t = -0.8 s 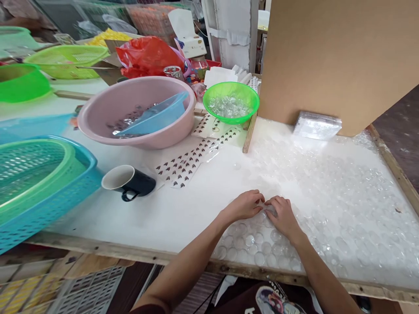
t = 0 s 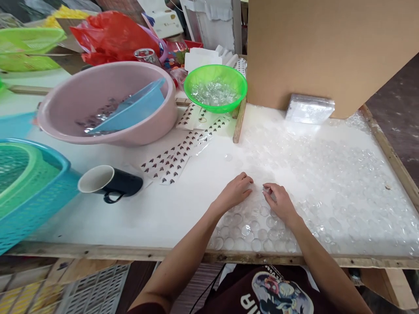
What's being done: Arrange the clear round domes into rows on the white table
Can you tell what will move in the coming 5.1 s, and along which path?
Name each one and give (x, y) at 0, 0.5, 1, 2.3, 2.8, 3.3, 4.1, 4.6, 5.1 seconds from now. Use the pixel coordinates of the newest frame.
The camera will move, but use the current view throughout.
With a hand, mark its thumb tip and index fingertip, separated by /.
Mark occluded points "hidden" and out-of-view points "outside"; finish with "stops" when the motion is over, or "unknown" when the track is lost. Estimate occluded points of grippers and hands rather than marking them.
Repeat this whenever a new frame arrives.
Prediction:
left hand: (250, 190)/(254, 185) (255, 193)/(260, 189) (255, 192)/(258, 192) (227, 189)/(225, 187) (233, 192)/(237, 188) (228, 179)/(231, 173) (232, 201)/(232, 193) (228, 202)/(229, 193) (233, 199)/(233, 193)
right hand: (265, 193)/(262, 187) (271, 189)/(267, 184) (265, 198)/(262, 196) (257, 191)/(248, 189) (250, 192)/(243, 190) (244, 199)/(240, 195) (246, 204)/(243, 198) (248, 209)/(245, 199) (247, 208)/(245, 201)

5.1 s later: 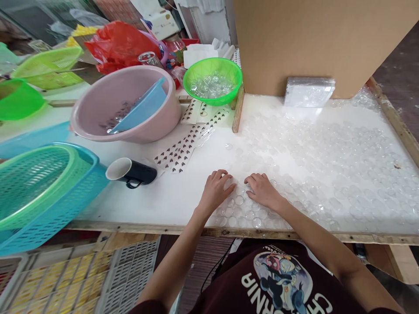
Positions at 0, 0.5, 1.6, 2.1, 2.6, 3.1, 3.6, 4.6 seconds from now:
left hand: (234, 184)/(234, 178) (234, 185)/(235, 178) (217, 185)/(219, 180) (231, 175)/(227, 160) (251, 167)/(246, 148) (256, 159)/(251, 142) (241, 190)/(242, 179) (248, 180)/(253, 175)
right hand: (247, 192)/(245, 186) (250, 188)/(249, 189) (262, 173)/(260, 168) (263, 173)/(258, 170) (278, 167)/(274, 163) (280, 170)/(276, 167) (282, 169)/(279, 166) (270, 170)/(267, 165)

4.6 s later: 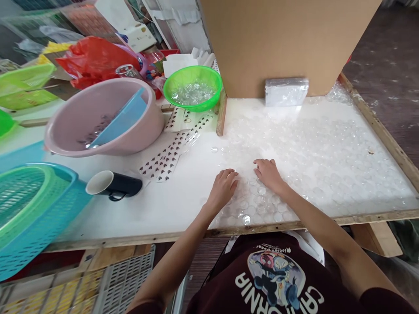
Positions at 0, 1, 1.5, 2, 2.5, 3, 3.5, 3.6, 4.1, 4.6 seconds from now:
left hand: (235, 180)/(240, 175) (258, 176)/(261, 173) (249, 177)/(251, 170) (263, 177)/(267, 174) (263, 173)/(267, 171) (261, 172)/(267, 167) (248, 176)/(252, 172) (247, 175)/(251, 170) (247, 186)/(251, 181) (249, 181)/(252, 176)
right hand: (256, 168)/(253, 164) (279, 177)/(275, 173) (273, 177)/(268, 172) (274, 177)/(270, 171) (276, 172)/(270, 169) (276, 172)/(273, 169) (273, 168)/(268, 166) (274, 167)/(268, 164) (256, 179)/(250, 175) (274, 174)/(271, 170)

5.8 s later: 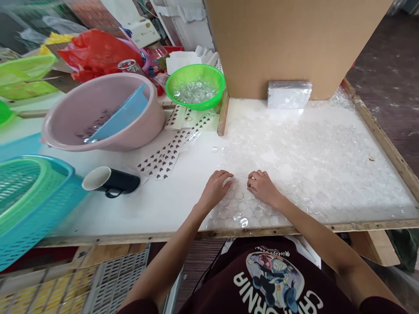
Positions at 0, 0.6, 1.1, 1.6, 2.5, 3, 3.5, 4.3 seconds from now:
left hand: (230, 181)/(234, 178) (222, 182)/(228, 178) (227, 173)/(232, 169) (257, 175)/(257, 156) (256, 159)/(250, 145) (247, 163)/(242, 149) (231, 189)/(225, 170) (223, 196)/(227, 188)
right hand: (249, 188)/(249, 189) (248, 186)/(246, 184) (253, 178)/(250, 177) (268, 172)/(269, 157) (259, 156)/(264, 145) (271, 154)/(277, 142) (264, 163)/(268, 149) (246, 200)/(242, 196)

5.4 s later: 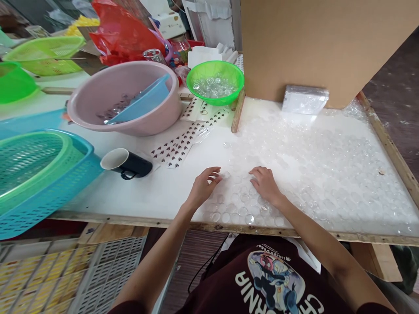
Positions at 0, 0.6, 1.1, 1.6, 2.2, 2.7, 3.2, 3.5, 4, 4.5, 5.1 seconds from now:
clear round dome: hidden (226, 177) (234, 172) (238, 176) (242, 174) hidden hidden hidden hidden hidden hidden
left hand: (222, 176)/(221, 170) (214, 172)/(218, 167) (226, 181)/(228, 174) (222, 179)/(226, 179) (227, 179)/(230, 176) (228, 176)/(230, 175) (234, 189)/(233, 182) (229, 186)/(230, 183) (221, 181)/(224, 177) (211, 197)/(215, 190) (202, 183)/(206, 181)
right hand: (253, 179)/(248, 174) (225, 180)/(224, 177) (231, 171)/(231, 171) (236, 171)/(236, 177) (248, 174)/(237, 172) (246, 178)/(240, 176) (242, 184)/(236, 183) (245, 182)/(240, 181) (233, 202)/(232, 196) (231, 192)/(228, 188) (219, 193)/(215, 191)

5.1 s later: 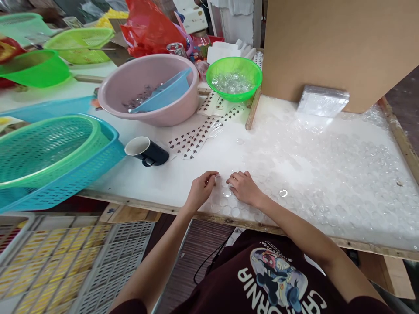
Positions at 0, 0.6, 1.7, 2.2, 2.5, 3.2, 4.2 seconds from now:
clear round dome: hidden hidden (229, 187) (224, 185) (221, 181) hidden hidden
left hand: (215, 176)/(218, 175) (221, 174)/(219, 172) (229, 188)/(228, 188) (225, 189)/(228, 184) (222, 182)/(225, 177) unknown
right hand: (230, 187)/(227, 184) (229, 185)/(226, 180) (237, 191)/(233, 187) (240, 184)/(238, 184) (236, 189)/(234, 188) (279, 183)/(273, 181) (279, 176)/(280, 181)

